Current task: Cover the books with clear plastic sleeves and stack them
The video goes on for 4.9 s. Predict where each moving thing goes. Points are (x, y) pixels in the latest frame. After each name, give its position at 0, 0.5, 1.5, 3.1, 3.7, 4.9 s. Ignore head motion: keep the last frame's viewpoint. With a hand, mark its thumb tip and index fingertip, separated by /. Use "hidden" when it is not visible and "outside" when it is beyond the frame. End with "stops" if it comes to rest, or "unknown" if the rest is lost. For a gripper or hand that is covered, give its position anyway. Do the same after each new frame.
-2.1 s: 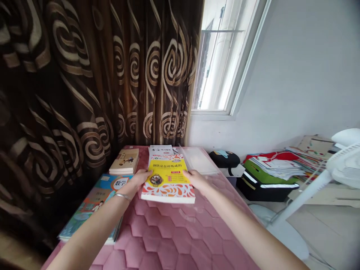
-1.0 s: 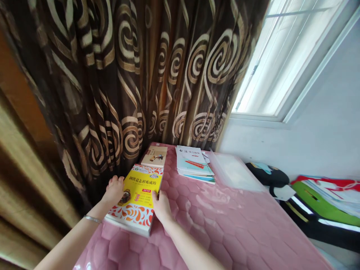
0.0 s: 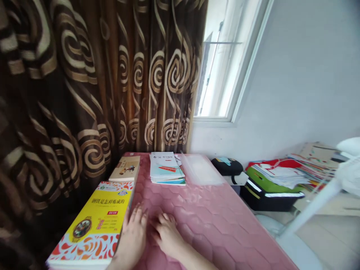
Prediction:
clear plastic book sleeve: (200, 169) (200, 169) (201, 168) (192, 228) (183, 226) (196, 229)
left hand: (138, 226)/(148, 211) (165, 217)/(165, 206) (166, 217)/(165, 206) unknown
right hand: (153, 233)/(147, 222) (198, 218)/(191, 217) (209, 176)/(202, 172) (194, 234)/(184, 227) (209, 221)/(208, 209) (232, 224)/(224, 215)

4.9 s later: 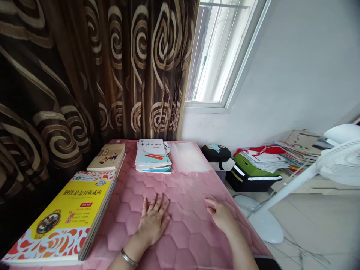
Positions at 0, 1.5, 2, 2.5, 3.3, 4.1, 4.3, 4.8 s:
clear plastic book sleeve: (177, 214) hidden hidden (124, 218) (142, 209) (142, 201) stops
white and teal calligraphy workbook: (152, 154) (145, 192) (160, 202) (175, 212) (190, 215) (187, 209) (187, 210) (188, 213)
right hand: (211, 209)/(204, 201) (155, 221)/(148, 218) unknown

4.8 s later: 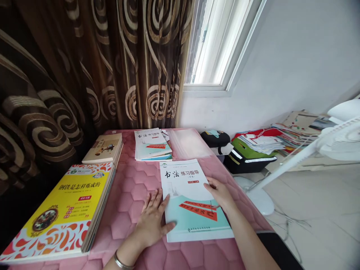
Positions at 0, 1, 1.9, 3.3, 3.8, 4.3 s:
clear plastic book sleeve: (141, 195) (141, 195) (141, 195) (141, 195) (141, 195) (155, 196)
white and teal calligraphy workbook: (191, 198) (192, 199) (191, 198) (191, 199) (190, 197) (196, 211)
left hand: (174, 222)/(168, 195) (174, 236)/(168, 197) unknown
right hand: (205, 184)/(201, 177) (205, 184)/(201, 178) (205, 183)/(200, 177) (205, 183)/(202, 180) (204, 184)/(204, 188) (218, 208)/(222, 210)

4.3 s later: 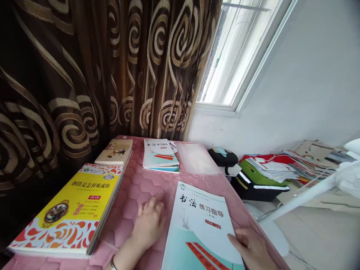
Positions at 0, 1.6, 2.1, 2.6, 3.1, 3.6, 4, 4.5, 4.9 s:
clear plastic book sleeve: (163, 206) (175, 182) (176, 181) (174, 187) stops
white and teal calligraphy workbook: (202, 231) hidden (174, 229) (169, 236) (168, 242) (168, 244) (168, 244) (169, 246) (171, 242)
left hand: (160, 216)/(163, 205) (168, 157)/(170, 159) (165, 164)/(169, 159) (164, 220)/(164, 201) (162, 220)/(161, 199) outside/(163, 244) outside/(158, 253) outside/(153, 254) (142, 200)/(140, 197)

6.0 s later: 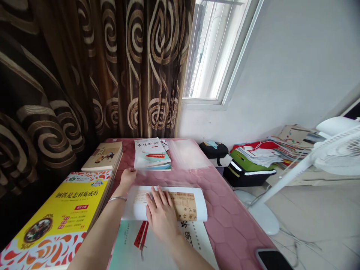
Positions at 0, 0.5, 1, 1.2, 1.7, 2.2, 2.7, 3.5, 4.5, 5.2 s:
clear plastic book sleeve: (164, 178) (158, 181) (155, 182) (155, 182) (156, 182) (155, 181) (155, 181) (156, 178) (159, 175) (159, 171)
white and teal calligraphy workbook: (164, 230) (163, 231) (163, 232) (163, 233) (164, 235) (162, 235) (161, 230) (162, 227) (161, 225) (162, 223)
left hand: (137, 167)/(137, 169) (126, 185)/(127, 187) (133, 191)/(132, 184) (134, 191)/(132, 183) (134, 190)/(128, 178) (134, 191)/(131, 177) (130, 192)/(127, 187) (130, 188)/(129, 189) (131, 185)/(129, 185) (131, 186)/(128, 185)
right hand: (146, 206)/(145, 194) (143, 212)/(145, 196) (140, 215)/(141, 199) (140, 216)/(139, 201) (137, 219)/(137, 204) (138, 219)/(137, 204) (154, 203)/(150, 201) (186, 186)/(189, 180) (190, 184)/(189, 189) (191, 183)/(191, 191)

